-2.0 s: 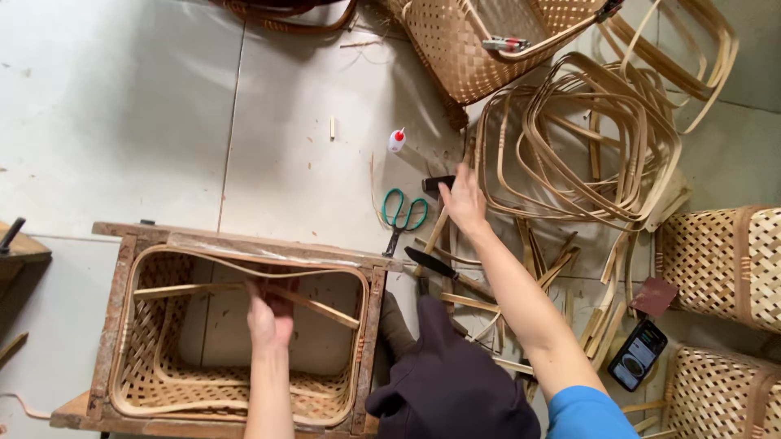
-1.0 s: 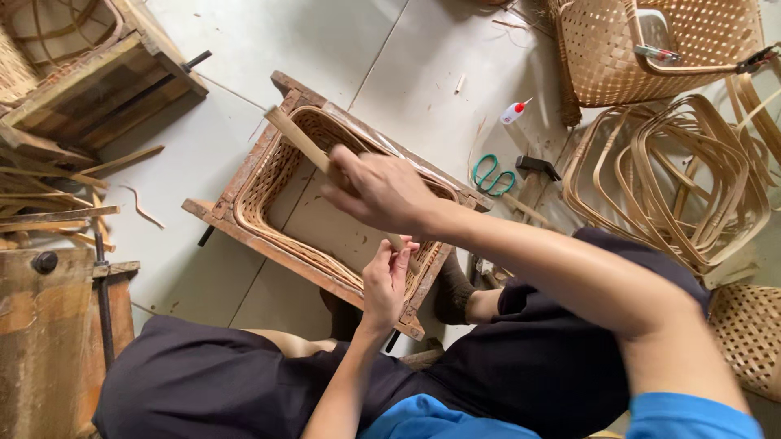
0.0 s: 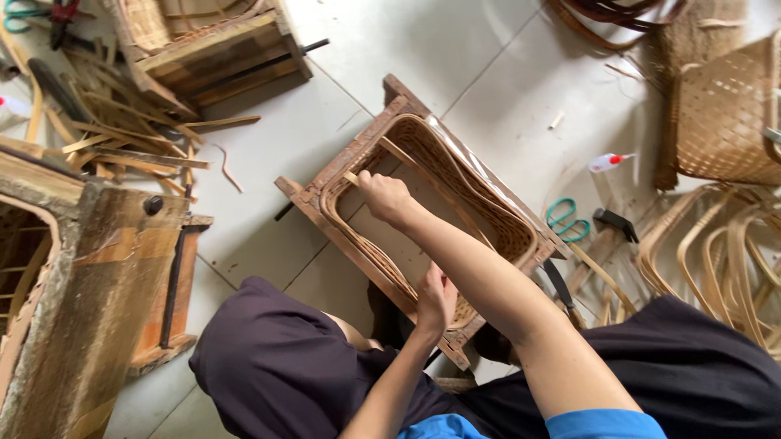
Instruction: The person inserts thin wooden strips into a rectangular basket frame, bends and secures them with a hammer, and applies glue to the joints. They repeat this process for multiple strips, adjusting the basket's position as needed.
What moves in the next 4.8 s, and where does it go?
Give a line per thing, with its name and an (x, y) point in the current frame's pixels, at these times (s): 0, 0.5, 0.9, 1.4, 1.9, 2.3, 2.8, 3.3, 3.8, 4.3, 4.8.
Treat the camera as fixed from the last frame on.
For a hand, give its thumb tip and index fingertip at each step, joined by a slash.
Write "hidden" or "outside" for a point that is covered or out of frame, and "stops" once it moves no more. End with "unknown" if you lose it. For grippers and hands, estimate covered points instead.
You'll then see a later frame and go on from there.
woven basket in rectangular wooden frame: (425, 223) (425, 223) (425, 223) (415, 195) (428, 154) (432, 162) (431, 162) (416, 171) (422, 200) stops
long bowed pale bamboo strip: (403, 224) (408, 218) (405, 211) (459, 174) stops
short bamboo strip: (600, 274) (600, 274) (600, 274) (600, 274) (600, 274) (600, 274) (600, 274) (600, 274) (589, 284) (583, 289) (508, 219)
left hand: (454, 267)/(452, 262) (450, 254)/(449, 249) (398, 242)/(391, 224) (103, 364)/(57, 355) (298, 241)/(303, 228) (324, 197)/(329, 195) (332, 212)/(335, 205) (410, 269)/(425, 230) (432, 298)/(443, 258) (440, 297)/(448, 261) (451, 288)/(447, 262)
right hand: (370, 195)/(367, 184) (369, 188)/(368, 175) (446, 311)/(437, 298) (442, 309)/(434, 283) (491, 237)/(485, 217) (438, 210)/(433, 198) (421, 209)/(413, 204) (499, 252)/(498, 250) (563, 238)/(566, 236) (579, 243)/(580, 237) (526, 137)/(510, 141)

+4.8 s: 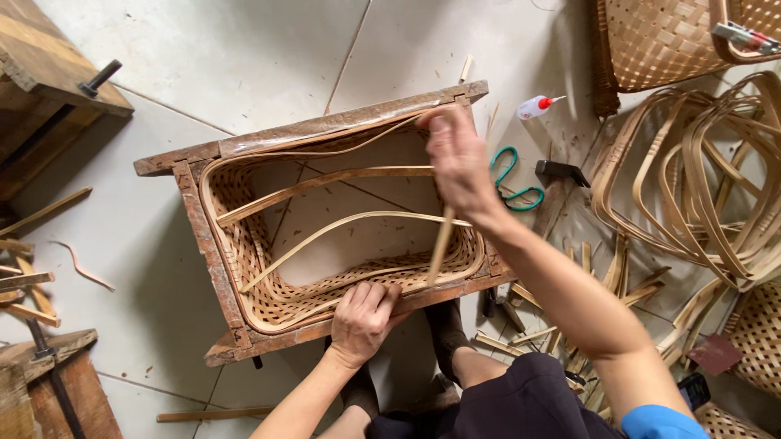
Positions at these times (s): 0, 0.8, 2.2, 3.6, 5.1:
woven basket in rectangular wooden frame: (342, 222) (341, 222) (295, 99) stops
short bamboo strip: (448, 213) (429, 215) (304, 234) (303, 306) (318, 277)
left hand: (407, 310)/(393, 284) (402, 316)/(395, 283) (289, 209)/(305, 193) (355, 273)/(356, 237) (343, 262)/(343, 261)
right hand: (434, 119)/(418, 125) (413, 121)/(402, 136) (390, 251)/(380, 270) (381, 292)/(370, 262) (535, 184)/(554, 176)

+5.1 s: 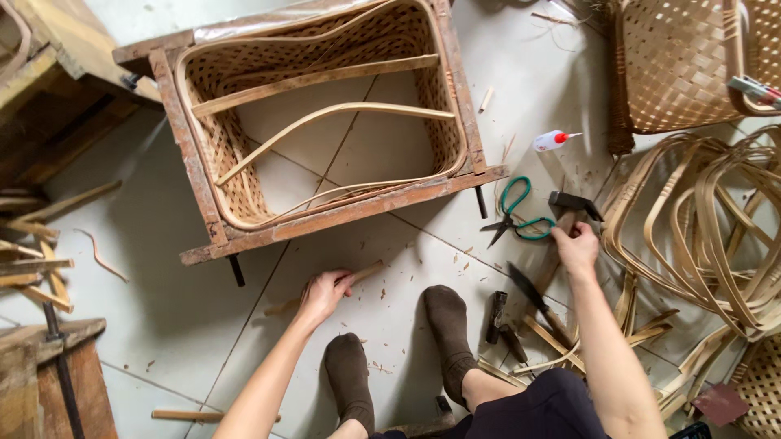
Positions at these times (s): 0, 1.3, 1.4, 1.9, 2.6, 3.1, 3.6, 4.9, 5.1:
short bamboo strip: (325, 289) (321, 265) (320, 264) (319, 264) (321, 277) (321, 276) (319, 275) (327, 296) (325, 295)
claw hammer with wooden handle: (560, 241) (436, 270) (434, 271) (437, 270) (439, 275) (443, 272) (438, 275) (424, 313) (429, 306)
left hand: (351, 277)/(351, 276) (342, 264)/(344, 270) (343, 266)/(343, 273) (344, 264)/(343, 271) (346, 270)/(346, 273) (349, 269)/(346, 276) (350, 268)/(346, 275) (291, 277)/(307, 277) (298, 290)/(306, 286)
right hand: (548, 216)/(567, 210) (402, 268)/(399, 250) (399, 271)/(396, 254) (400, 266)/(402, 251) (404, 271)/(406, 258) (411, 271)/(413, 257) (410, 271)/(409, 257) (393, 318)/(395, 301) (398, 302)/(400, 290)

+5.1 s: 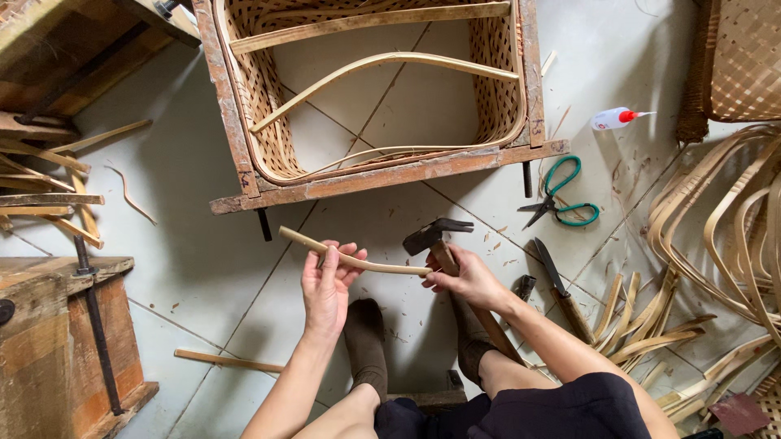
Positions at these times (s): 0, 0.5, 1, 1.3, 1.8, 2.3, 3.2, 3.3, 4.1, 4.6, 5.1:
short bamboo strip: (354, 261) (356, 268) (330, 242) (330, 240) (333, 240) (332, 239) (332, 241) (330, 242) (332, 243) (370, 263) (408, 281)
claw hammer with wooden handle: (461, 285) (465, 274) (456, 257) (455, 252) (446, 258) (462, 251) (461, 254) (449, 257) (504, 255) (594, 253) (607, 253)
left hand: (328, 254)/(335, 250) (380, 272)/(377, 269) (356, 243)/(350, 240) (358, 241)/(347, 243) (359, 240)/(343, 234) (356, 240)/(343, 235) (355, 243)/(344, 244) (356, 241)/(347, 239) (355, 245)/(349, 239) (377, 276)/(388, 262) (406, 289)/(420, 272)
right hand: (428, 276)/(430, 265) (433, 258)/(442, 248) (412, 250)/(420, 235) (409, 246)/(418, 230) (410, 247)/(411, 230) (411, 245)/(418, 231) (413, 246)/(422, 235) (408, 248)/(417, 238) (461, 246)/(470, 238) (540, 240)/(548, 224) (467, 277)/(470, 270)

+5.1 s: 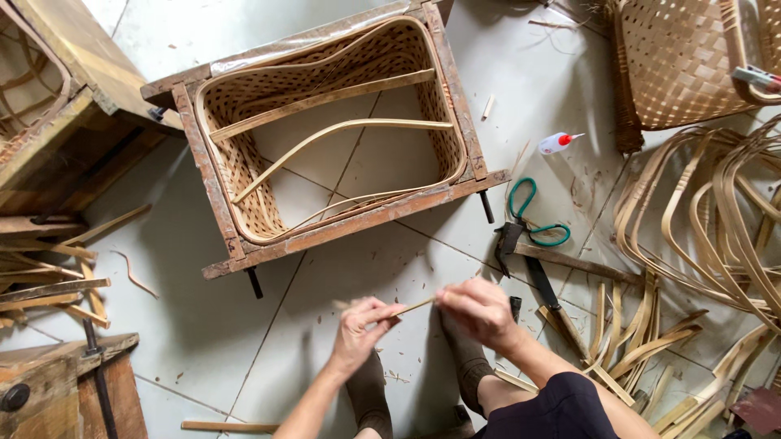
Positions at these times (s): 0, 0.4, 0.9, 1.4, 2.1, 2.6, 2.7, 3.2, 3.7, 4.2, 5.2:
woven basket in rectangular wooden frame: (330, 132) (330, 132) (330, 132) (330, 132) (330, 132) (330, 130) (332, 132) (380, 235) stops
short bamboo strip: (390, 313) (420, 303) (406, 307) (399, 290) (431, 281) (490, 170) (492, 175) (537, 267) (498, 243) (468, 233) (461, 226)
claw hammer with wooden handle: (555, 257) (555, 257) (555, 257) (560, 260) (592, 266) stops
left hand: (392, 323)/(403, 304) (424, 315)/(425, 298) (415, 315)/(423, 297) (403, 306)/(409, 290) (433, 299)/(437, 278) (374, 231)/(363, 185) (373, 237)/(366, 193) (417, 332)/(410, 289) (416, 318)/(421, 296) (427, 333)/(424, 300) (401, 171)/(399, 146)
right hand: (442, 301)/(442, 294) (470, 268)/(460, 260) (466, 278)/(456, 283) (521, 254)/(527, 241) (509, 256)/(503, 237) (482, 172)/(489, 167) (484, 179)/(490, 175) (533, 268)/(539, 255) (489, 164)/(469, 162) (453, 145)/(442, 156) (437, 154)/(440, 168)

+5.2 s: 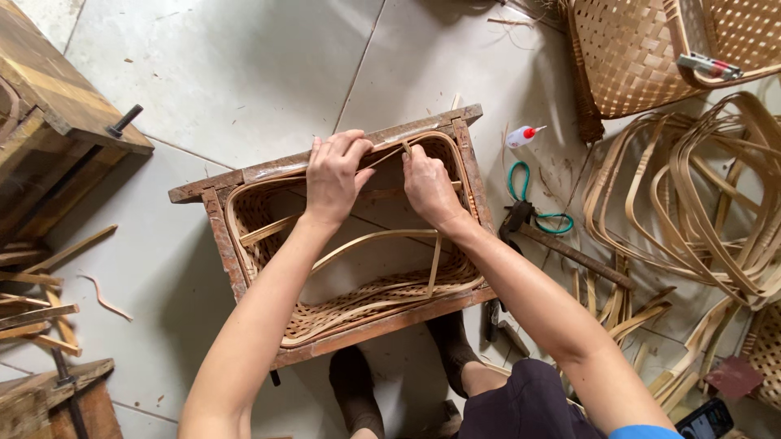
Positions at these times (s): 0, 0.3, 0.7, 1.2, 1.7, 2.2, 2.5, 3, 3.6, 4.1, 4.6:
woven basket in rectangular wooden frame: (356, 240) (354, 240) (351, 238) (344, 247) (321, 250) (334, 244) (350, 239) (348, 236) stops
short bamboo strip: hidden hidden hidden (563, 335) (604, 371) (587, 315) (563, 307) (415, 244) (401, 239) stops
left hand: (372, 171)/(367, 147) (370, 165)/(365, 153) (369, 163)/(365, 152) (382, 307)/(373, 286) (365, 349)/(360, 314) (378, 344)/(368, 311) (386, 336)/(375, 309) (390, 327)/(374, 297) (393, 332)/(376, 304) (350, 169)/(344, 149) (347, 164)/(345, 154)
right hand: (407, 153)/(410, 166) (403, 159)/(412, 169) (396, 164)/(403, 170) (532, 187)/(533, 182) (519, 315)/(525, 313) (552, 303)/(559, 299) (567, 235)/(557, 217) (401, 162)/(388, 163) (380, 162)/(378, 169) (377, 164)/(383, 166) (371, 167)/(374, 170)

